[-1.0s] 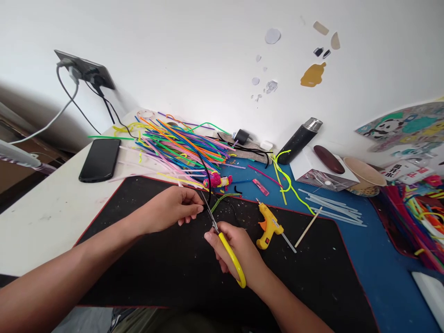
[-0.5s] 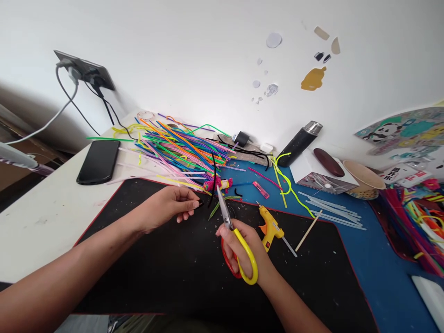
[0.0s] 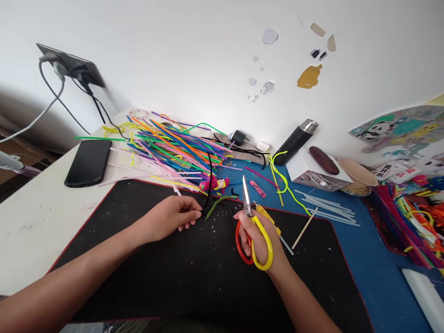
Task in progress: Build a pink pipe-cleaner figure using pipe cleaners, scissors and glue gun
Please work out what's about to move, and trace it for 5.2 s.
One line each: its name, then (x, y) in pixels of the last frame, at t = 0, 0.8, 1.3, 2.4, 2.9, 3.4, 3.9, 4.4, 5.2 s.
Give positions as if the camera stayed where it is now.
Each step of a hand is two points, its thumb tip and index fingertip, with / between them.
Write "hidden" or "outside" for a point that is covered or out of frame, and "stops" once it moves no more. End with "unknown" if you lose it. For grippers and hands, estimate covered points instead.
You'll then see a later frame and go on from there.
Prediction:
scissors with yellow and red handles: (251, 220) (294, 206) (286, 210) (280, 208) stops
short black pipe cleaner piece: (202, 214) (208, 211) (208, 208) (206, 211) (206, 212) (206, 212) (212, 207) (219, 216) (224, 221)
left hand: (206, 215)/(198, 218) (217, 212)/(204, 216) (216, 207)/(204, 214) (213, 210)/(203, 215) (213, 212)/(202, 217) (213, 212)/(203, 217) (216, 206)/(207, 211) (225, 215)/(218, 216) (224, 222)/(217, 233)
right hand: (240, 210)/(236, 221) (279, 204)/(280, 199) (279, 208)/(283, 207) (280, 216)/(280, 204) (285, 219)/(280, 204) (284, 218)/(280, 206) (251, 214)/(249, 219) (218, 218)/(220, 222) (225, 214)/(227, 223)

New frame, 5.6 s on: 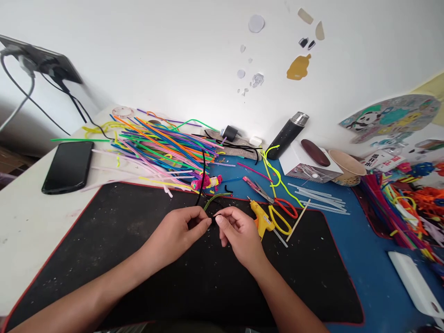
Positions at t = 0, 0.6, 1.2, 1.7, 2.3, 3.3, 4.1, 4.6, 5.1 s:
left hand: (213, 220)/(204, 231) (206, 221)/(199, 232) (206, 222)/(200, 233) (209, 227)/(196, 239) (203, 224)/(193, 237) (207, 224)/(205, 231) (211, 215)/(204, 218) (209, 216)/(202, 222) (211, 217)/(203, 224)
right hand: (215, 215)/(215, 219) (215, 216)/(214, 225) (215, 217)/(214, 224) (217, 216)/(216, 224) (215, 218)/(216, 227) (214, 217)/(214, 224) (211, 222)/(213, 231) (210, 223)/(211, 230) (239, 230)/(235, 240)

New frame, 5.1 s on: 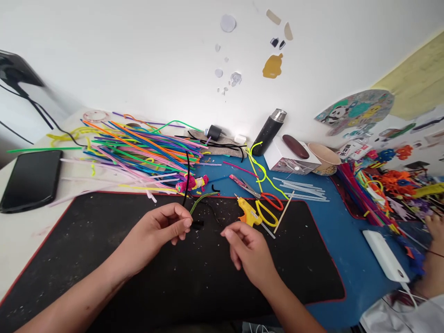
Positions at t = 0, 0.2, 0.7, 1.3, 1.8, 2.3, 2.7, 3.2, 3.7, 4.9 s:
short black pipe cleaner piece: (194, 223) (209, 234) (245, 244) (252, 251) (222, 207) stops
short black pipe cleaner piece: (199, 224) (199, 224) (199, 224) (199, 224) (199, 224) (199, 224) (199, 224) (199, 224) (202, 224) (211, 229)
left hand: (195, 219)/(189, 227) (212, 226)/(206, 232) (246, 246)/(241, 247) (249, 256)/(249, 261) (219, 207)/(217, 212) (214, 198)/(214, 201) (195, 215)/(194, 219) (193, 226)/(192, 227) (196, 222)/(193, 227) (210, 226)/(203, 234)
right hand: (225, 227)/(223, 238) (258, 225)/(252, 233) (257, 224)/(250, 230) (250, 228)/(246, 231) (250, 229)/(247, 232) (251, 232)/(246, 234) (258, 232)/(251, 238) (226, 232)/(222, 236) (211, 223)/(208, 220) (215, 221)/(217, 229)

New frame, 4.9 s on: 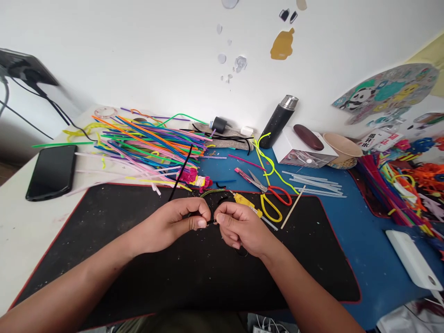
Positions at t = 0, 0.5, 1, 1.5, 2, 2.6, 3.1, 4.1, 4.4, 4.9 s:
short black pipe cleaner piece: (212, 222) (209, 220) (207, 220) (206, 219) (212, 215) (211, 210) (210, 217) stops
left hand: (210, 219)/(204, 227) (210, 218)/(204, 225) (209, 217)/(201, 224) (191, 191)/(187, 193) (212, 215)/(205, 223) (210, 210)/(206, 218) (210, 216)/(206, 225) (214, 217)/(208, 230) (212, 220)/(207, 229) (210, 220)/(204, 226)
right hand: (216, 214)/(218, 222) (211, 210)/(214, 220) (205, 216)/(211, 224) (219, 206)/(220, 217) (216, 206)/(218, 218) (217, 205)/(219, 217) (215, 209)/(214, 218) (216, 215)/(216, 224) stops

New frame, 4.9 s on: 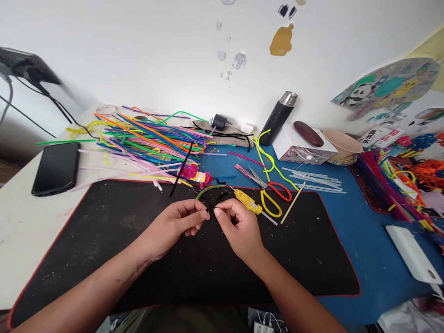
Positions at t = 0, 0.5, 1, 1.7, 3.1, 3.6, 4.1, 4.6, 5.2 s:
short black pipe cleaner piece: (211, 211) (211, 209) (214, 211) (219, 192) (215, 194) stops
left hand: (211, 213)/(205, 220) (212, 212)/(205, 219) (214, 210)/(208, 217) (219, 189)/(208, 192) (199, 214)/(198, 218) (200, 211)/(199, 214) (201, 208)/(196, 219) (201, 206)/(194, 219) (200, 206)/(200, 214)
right hand: (217, 209)/(216, 214) (217, 210)/(213, 214) (219, 211)/(214, 214) (243, 214)/(236, 217) (212, 216)/(210, 217) (214, 212)/(214, 218) (214, 211)/(216, 219) stops

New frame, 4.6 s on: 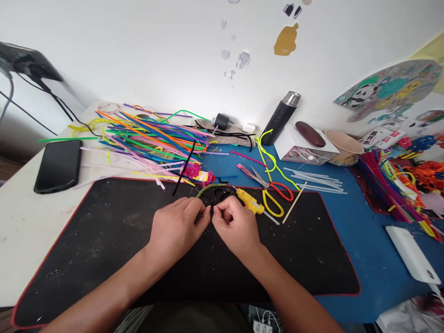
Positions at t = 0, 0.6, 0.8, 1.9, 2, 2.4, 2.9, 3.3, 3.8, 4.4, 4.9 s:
short black pipe cleaner piece: (212, 207) (211, 206) (211, 209) (211, 207) (212, 208) (214, 214) (214, 206) (230, 202) (228, 198) (225, 196) (225, 196)
left hand: (205, 205)/(198, 218) (204, 205)/(203, 213) (205, 208)/(204, 216) (208, 206)/(206, 211) (209, 203)/(207, 212) (215, 214)/(209, 224) (214, 207)/(209, 216) (227, 203)/(220, 209) (225, 200)/(221, 204) (221, 181)/(219, 183) (224, 181)/(222, 184)
right hand: (217, 208)/(219, 216) (219, 210)/(221, 216) (219, 211)/(220, 217) (219, 212)/(220, 219) (219, 212)/(219, 219) (220, 212)/(220, 219) (238, 209)/(237, 216) (263, 213)/(260, 220) (263, 215)/(259, 221) (263, 216)/(257, 223) (260, 217)/(256, 223)

